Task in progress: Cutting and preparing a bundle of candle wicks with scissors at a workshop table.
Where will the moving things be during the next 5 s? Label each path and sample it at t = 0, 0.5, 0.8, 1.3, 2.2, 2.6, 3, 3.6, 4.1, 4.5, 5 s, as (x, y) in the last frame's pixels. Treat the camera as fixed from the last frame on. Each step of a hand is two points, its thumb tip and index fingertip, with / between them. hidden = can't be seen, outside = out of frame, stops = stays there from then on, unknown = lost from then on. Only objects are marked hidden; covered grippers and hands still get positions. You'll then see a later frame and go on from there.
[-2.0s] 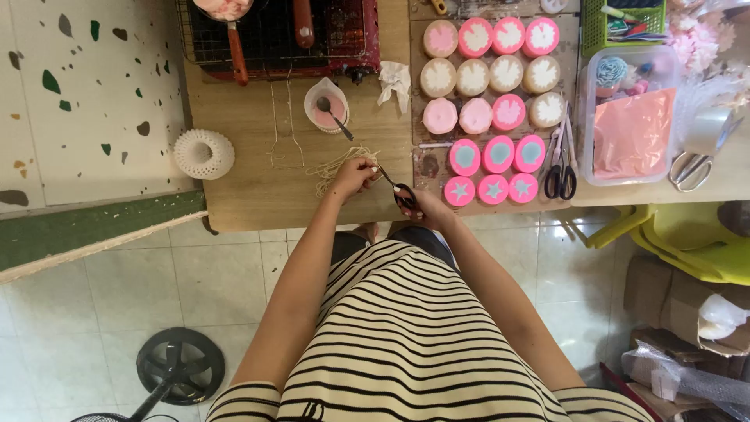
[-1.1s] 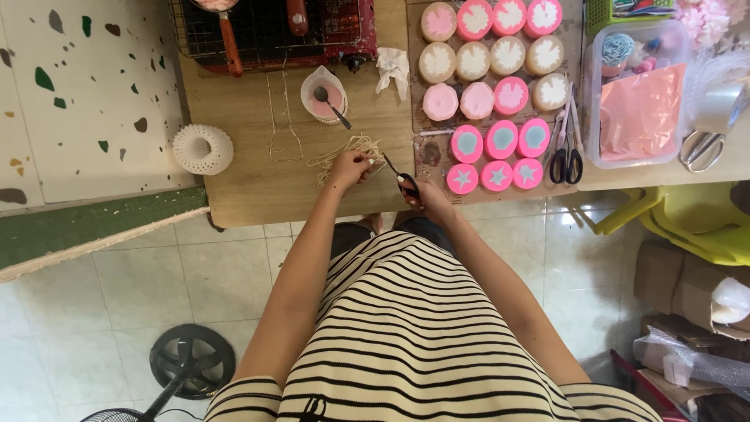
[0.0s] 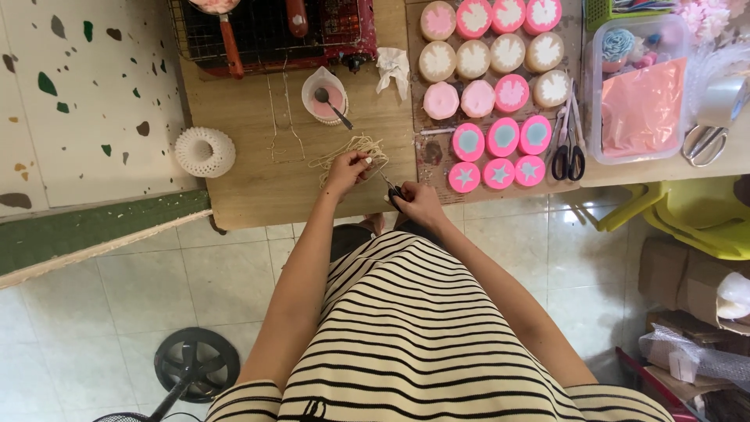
black-handled scissors: (393, 189) (391, 187) (394, 190) (398, 200) (428, 201) (405, 193) (406, 187) (401, 196) (402, 195) (401, 202) (429, 194)
bundle of cream wick string: (352, 154) (350, 153) (351, 154) (353, 154) (335, 164) (337, 160) (335, 159) (339, 161) (339, 159) (341, 158) (337, 165)
left hand: (369, 160)/(372, 159) (371, 164)/(373, 160) (370, 167)/(372, 163) (371, 177)/(383, 166) (379, 170)/(386, 149) (384, 177)/(388, 142) (379, 166)/(382, 162) (380, 174)/(382, 175) (379, 174)/(381, 172) (376, 181)/(387, 171) (391, 172)/(397, 154)
right hand: (392, 197)/(404, 198) (391, 196)/(402, 197) (392, 198)/(405, 203) (399, 207)/(404, 214) (425, 203)/(427, 213) (405, 204)/(417, 206) (406, 199)/(418, 201) (403, 205)/(412, 208) (403, 206)/(411, 212) (404, 211)/(409, 219) (427, 201)/(430, 211)

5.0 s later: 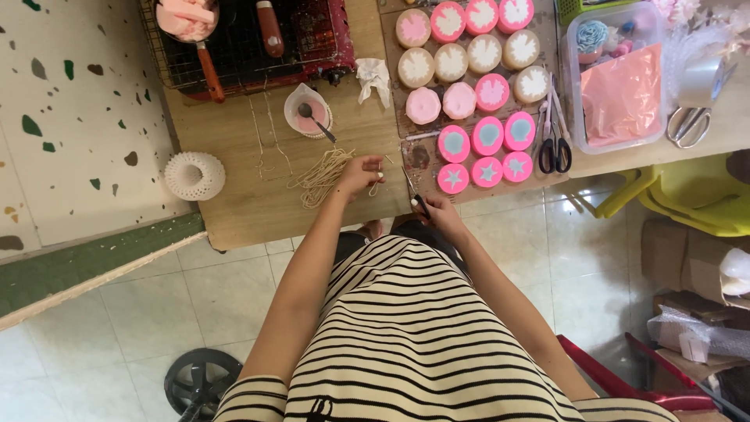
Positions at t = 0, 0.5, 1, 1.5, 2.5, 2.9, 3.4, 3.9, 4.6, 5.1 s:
black-handled scissors: (416, 196) (405, 201) (393, 204) (393, 202) (396, 202) (414, 200) (406, 204) (396, 206) stops
left hand: (378, 177)/(383, 159) (372, 174)/(374, 157) (375, 171)/(375, 158) (367, 186)/(376, 175) (369, 190)/(380, 173) (377, 178)/(384, 158) (377, 176)/(379, 154) (376, 177)/(381, 156) (368, 192)/(382, 175) (370, 191)/(384, 178)
right hand: (415, 202)/(419, 213) (406, 205)/(411, 216) (395, 213)/(400, 217) (398, 211)/(398, 215) (398, 212)/(406, 220) (413, 207)/(419, 218) (408, 213)/(414, 219) (402, 214)/(411, 217) (396, 218)/(404, 219) (397, 216)/(404, 222)

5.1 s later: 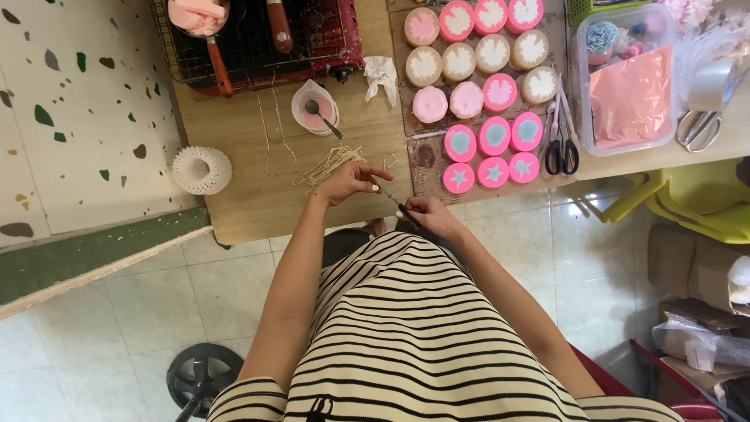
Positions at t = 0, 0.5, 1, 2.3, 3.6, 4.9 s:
black-handled scissors: (398, 205) (400, 206) (416, 203) (400, 200) (410, 198) (400, 194)
left hand: (375, 190)/(389, 177) (378, 190)/(390, 174) (384, 179)/(386, 158) (374, 184)/(382, 174) (372, 156)/(362, 128) (373, 170)/(383, 159)
right hand: (401, 215)/(408, 222) (401, 215)/(407, 224) (416, 209)/(421, 221) (406, 210)/(413, 210) (409, 204)/(417, 214) (402, 205)/(413, 207)

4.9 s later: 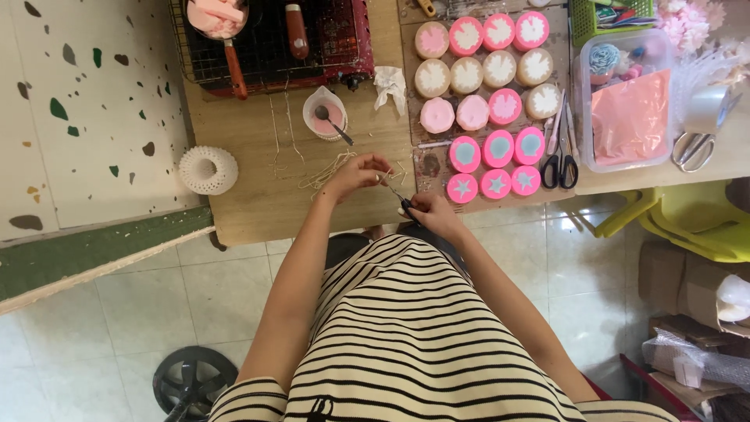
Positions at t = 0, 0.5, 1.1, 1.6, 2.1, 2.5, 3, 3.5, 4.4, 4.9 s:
black-handled scissors: (402, 200) (405, 204) (404, 202) (404, 204) (404, 204) (405, 207) (418, 210) (404, 208) stops
right hand: (403, 212)/(415, 214) (405, 214)/(413, 219) (404, 212)/(412, 218) (405, 214)/(414, 219) (405, 214)/(412, 218) (407, 216)/(413, 224) (422, 219)/(426, 230) (409, 221)/(418, 219) (404, 218)/(416, 215) (404, 215)/(412, 225)

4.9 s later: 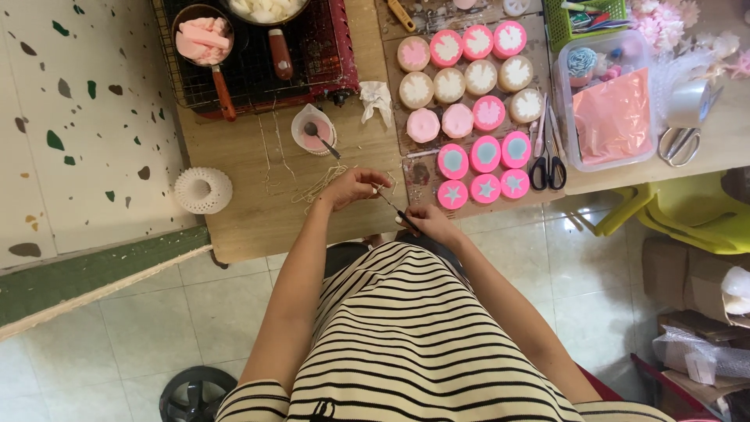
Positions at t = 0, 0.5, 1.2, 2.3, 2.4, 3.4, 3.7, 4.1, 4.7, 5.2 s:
left hand: (372, 194)/(388, 184) (374, 198)/(388, 185) (372, 200)/(388, 186) (372, 199)/(385, 190) (372, 198)/(386, 189) (375, 188)/(378, 170) (378, 186)/(379, 170) (370, 192)/(371, 178) stops

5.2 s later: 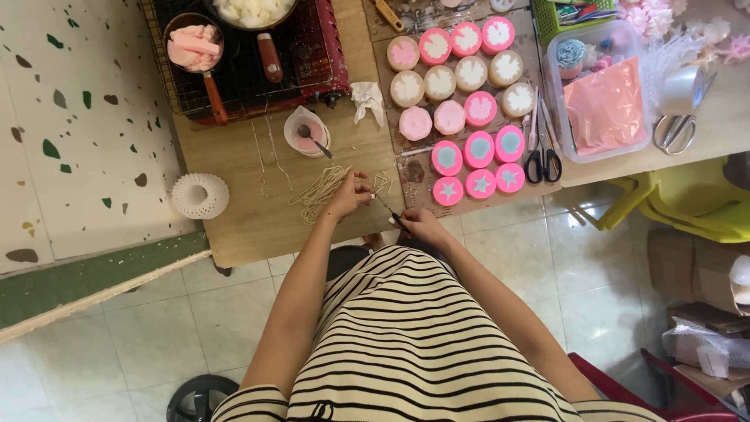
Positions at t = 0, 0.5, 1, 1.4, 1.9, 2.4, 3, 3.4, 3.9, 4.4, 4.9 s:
left hand: (372, 196)/(366, 177) (368, 202)/(369, 196) (369, 198)/(370, 194) (373, 193)/(374, 191) (373, 193)/(376, 190) (369, 194)/(363, 182) (367, 195)/(370, 189) (353, 176)/(353, 164) (358, 173)/(358, 171) (375, 189)/(373, 170) (373, 190)/(369, 155)
right hand: (392, 221)/(402, 231) (394, 217)/(402, 227) (392, 218)/(404, 230) (391, 220)/(401, 226) (391, 218)/(400, 228) (390, 220)/(403, 231) (391, 219)/(402, 229) (394, 210)/(400, 218) (400, 217)/(404, 223) (400, 217)/(403, 223) (396, 219)/(404, 216)

